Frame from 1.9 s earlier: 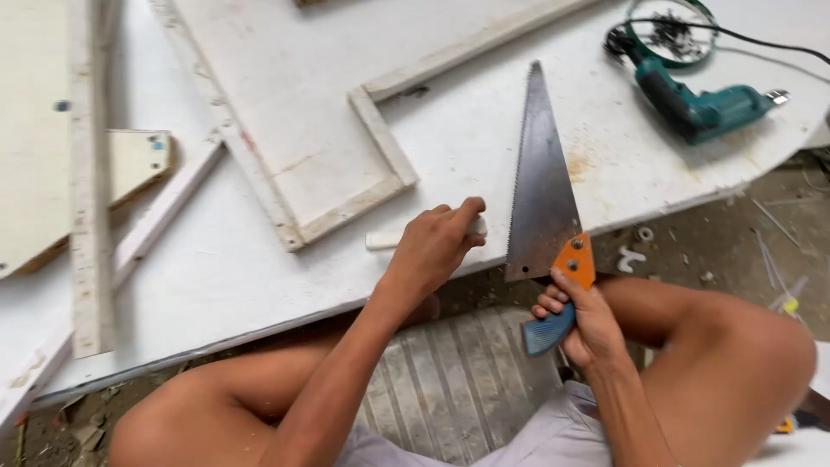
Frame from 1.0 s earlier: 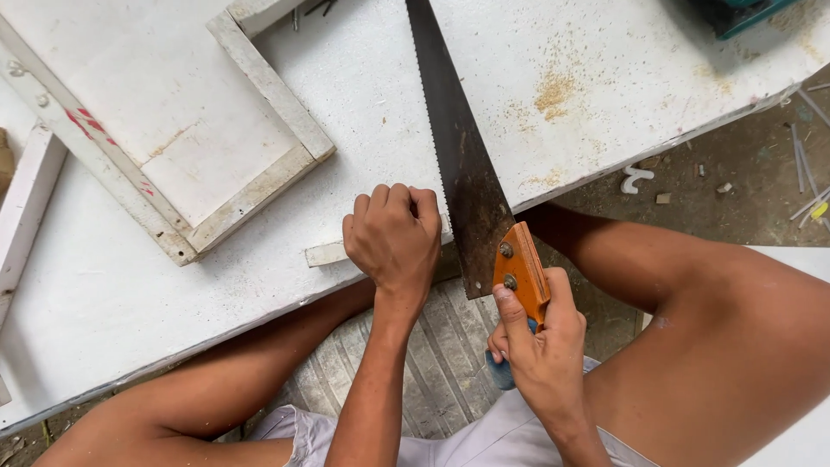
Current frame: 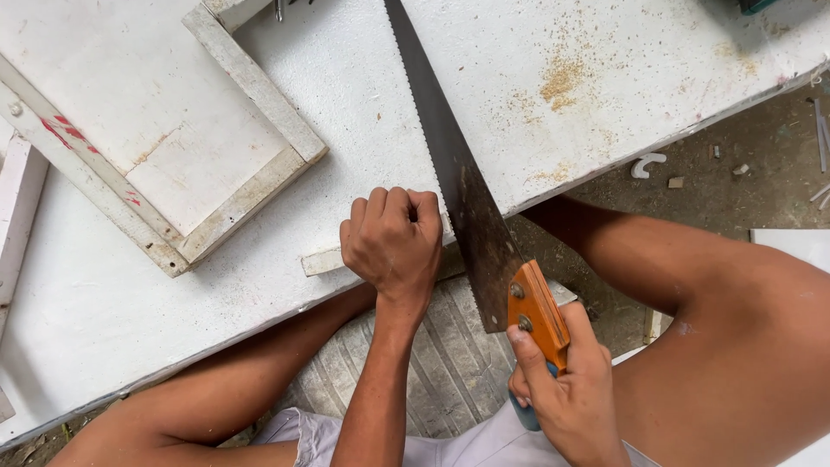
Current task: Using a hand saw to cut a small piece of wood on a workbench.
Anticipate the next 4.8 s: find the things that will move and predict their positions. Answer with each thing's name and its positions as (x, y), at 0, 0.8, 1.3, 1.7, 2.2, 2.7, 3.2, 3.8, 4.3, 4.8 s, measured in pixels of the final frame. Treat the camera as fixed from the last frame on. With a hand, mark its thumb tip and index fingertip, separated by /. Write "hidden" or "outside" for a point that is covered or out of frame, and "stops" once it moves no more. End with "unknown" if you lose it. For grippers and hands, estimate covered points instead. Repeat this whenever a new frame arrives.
hand saw with orange and blue handle: (472, 214) (462, 205) (473, 183) (471, 191) (464, 200) (468, 217) (466, 207) stops
right hand: (517, 332)/(541, 349) (509, 308)/(531, 325) (503, 274)/(527, 206) (503, 291)/(531, 225) (495, 302)/(521, 240) (507, 339)/(530, 277) (500, 323)/(526, 259) (503, 320)/(530, 258) (502, 322)/(532, 261) (498, 317)/(527, 255)

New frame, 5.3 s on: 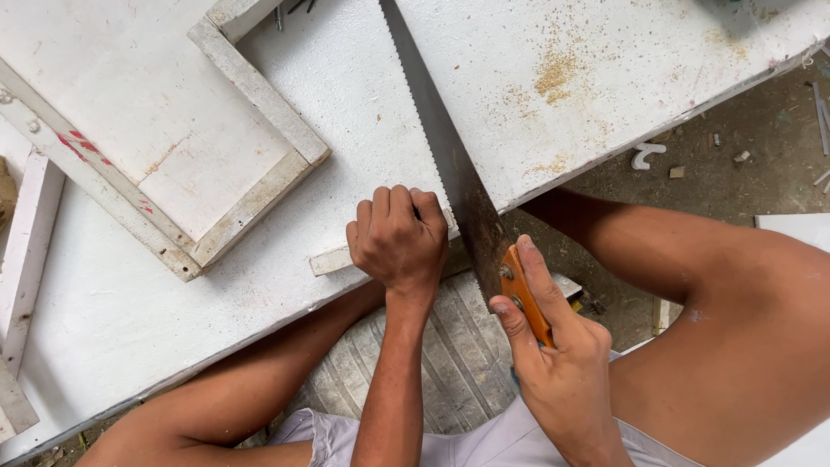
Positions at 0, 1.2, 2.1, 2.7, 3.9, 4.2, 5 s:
hand saw with orange and blue handle: (467, 197) (466, 205) (471, 225) (463, 234) (503, 158) stops
left hand: (405, 193)/(411, 218) (405, 192)/(409, 217) (406, 192)/(411, 215) (407, 187)/(409, 214) (332, 263)/(368, 219) (326, 273)/(366, 229) (295, 277)/(334, 284)
right hand: (500, 306)/(525, 245) (501, 318)/(529, 259) (507, 343)/(528, 282) (501, 350)/(519, 290) (558, 227)/(544, 210) (560, 228)/(541, 219) (563, 227)/(531, 232)

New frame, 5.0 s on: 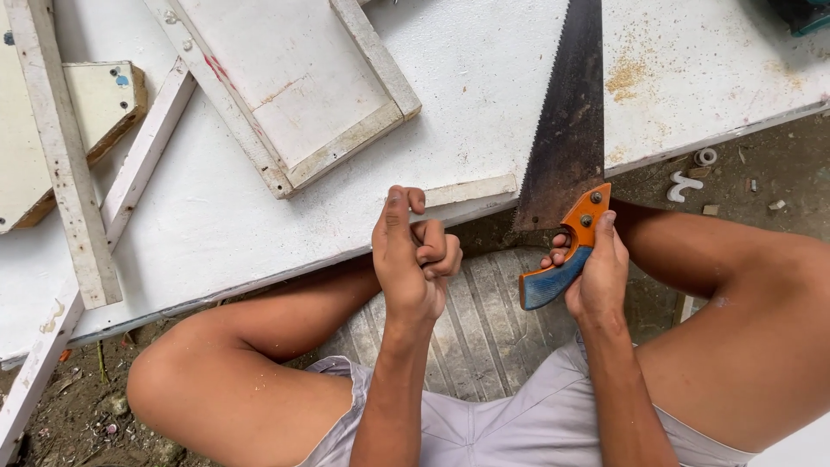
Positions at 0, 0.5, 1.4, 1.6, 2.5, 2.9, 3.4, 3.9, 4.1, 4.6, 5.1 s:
hand saw with orange and blue handle: (565, 150) (565, 153) (565, 155) (565, 155) (565, 155) (565, 155) (565, 155) (564, 154) (565, 155) (564, 155) (588, 156)
left hand: (392, 195)/(421, 208) (392, 200)/(420, 208) (378, 206)/(406, 225) (378, 206)/(405, 225) (362, 214)/(398, 234) (375, 210)/(412, 222) (379, 212)/(418, 223) (384, 216)/(427, 223) (407, 218)/(443, 213) (406, 221)/(433, 220) (461, 173)/(475, 182)
right hand: (612, 213)/(579, 217) (614, 214)/(579, 220) (614, 215)/(576, 221) (614, 216)/(576, 222) (615, 215)/(575, 223) (615, 216)/(574, 224) (614, 216)/(573, 224) (614, 216)/(572, 223) (614, 216)/(573, 223) (615, 216)/(573, 223) (602, 228)/(593, 221)

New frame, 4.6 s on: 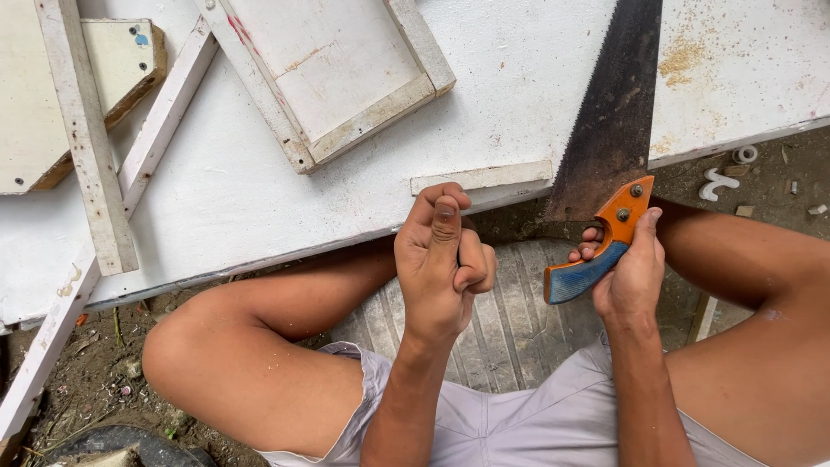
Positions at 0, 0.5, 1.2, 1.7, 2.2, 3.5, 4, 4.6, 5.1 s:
hand saw with orange and blue handle: (606, 143) (635, 145) (590, 136) (581, 139) (573, 164) (569, 156) (572, 161) (568, 163) (565, 151)
left hand: (440, 204)/(469, 204) (501, 155)/(515, 165) (522, 148)/(501, 163) (504, 183)/(502, 153) (484, 188)/(514, 155) (496, 178)/(514, 153) (497, 180)/(514, 153) (491, 182)/(514, 153) (508, 189)/(514, 154)
right hand: (658, 212)/(609, 217) (645, 224)/(633, 215) (596, 237)/(603, 244) (593, 244)/(601, 249) (593, 276)/(601, 279) (591, 261)/(600, 269) (592, 269)/(603, 281) (589, 273)/(600, 283) (591, 259)/(593, 264)

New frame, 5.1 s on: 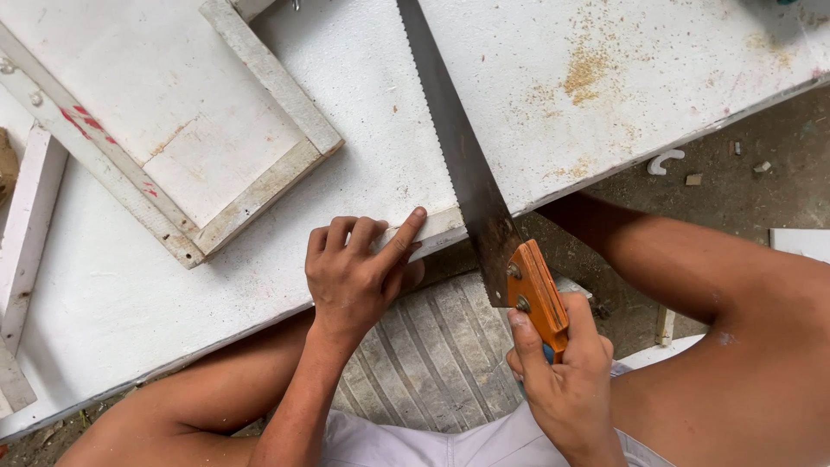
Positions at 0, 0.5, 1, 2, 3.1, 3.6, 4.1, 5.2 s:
hand saw with orange and blue handle: (476, 197) (477, 209) (470, 216) (479, 229) (494, 196) (493, 189) (490, 191) (490, 202)
short white wooden strip: (389, 241) (390, 238) (390, 236) (389, 237) (359, 253) (368, 262) (380, 275) (365, 250)
left hand: (422, 250)/(421, 212) (409, 231)/(420, 206) (410, 229)/(419, 203) (407, 232)/(418, 207) (339, 242)/(374, 261) (340, 246)/(391, 235) (358, 272)/(404, 253) (379, 210)/(374, 226)
right hand: (519, 316)/(524, 318) (517, 325)/(533, 335) (515, 340)/(531, 350) (532, 363)/(558, 377) (536, 283)/(530, 288) (539, 273)/(518, 280) (543, 269)/(528, 284) (497, 311)/(502, 309)

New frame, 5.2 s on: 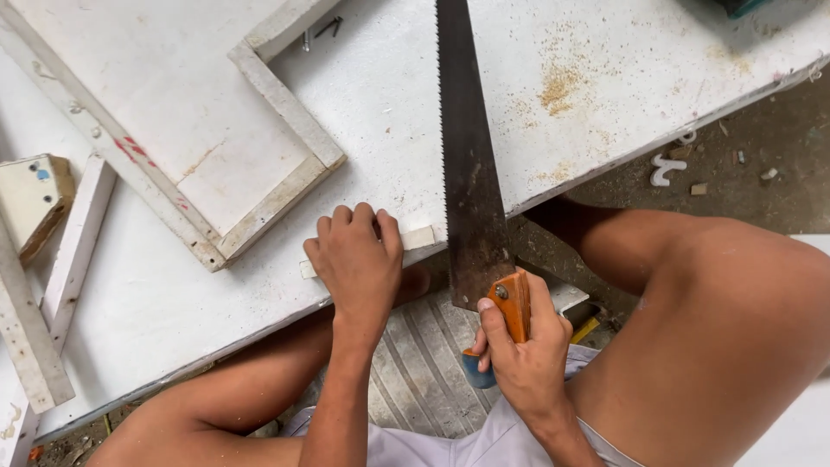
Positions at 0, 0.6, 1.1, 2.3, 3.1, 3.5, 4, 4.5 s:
hand saw with orange and blue handle: (473, 201) (449, 209) (445, 213) (438, 208) (435, 210) (453, 244) (498, 215) (445, 180)
left hand: (378, 216)/(376, 232) (380, 209)/(386, 239) (371, 206)/(380, 240) (377, 201)/(381, 237) (376, 200)/(383, 237) (377, 206)/(385, 241) (377, 209)/(379, 244) (369, 180)/(369, 237)
right hand: (484, 299)/(490, 299) (477, 299)/(486, 297) (474, 307)/(485, 288) (470, 294)/(475, 276) (474, 315)/(473, 290) (498, 349)/(497, 332) (525, 314)/(542, 284) (475, 263)/(481, 246)

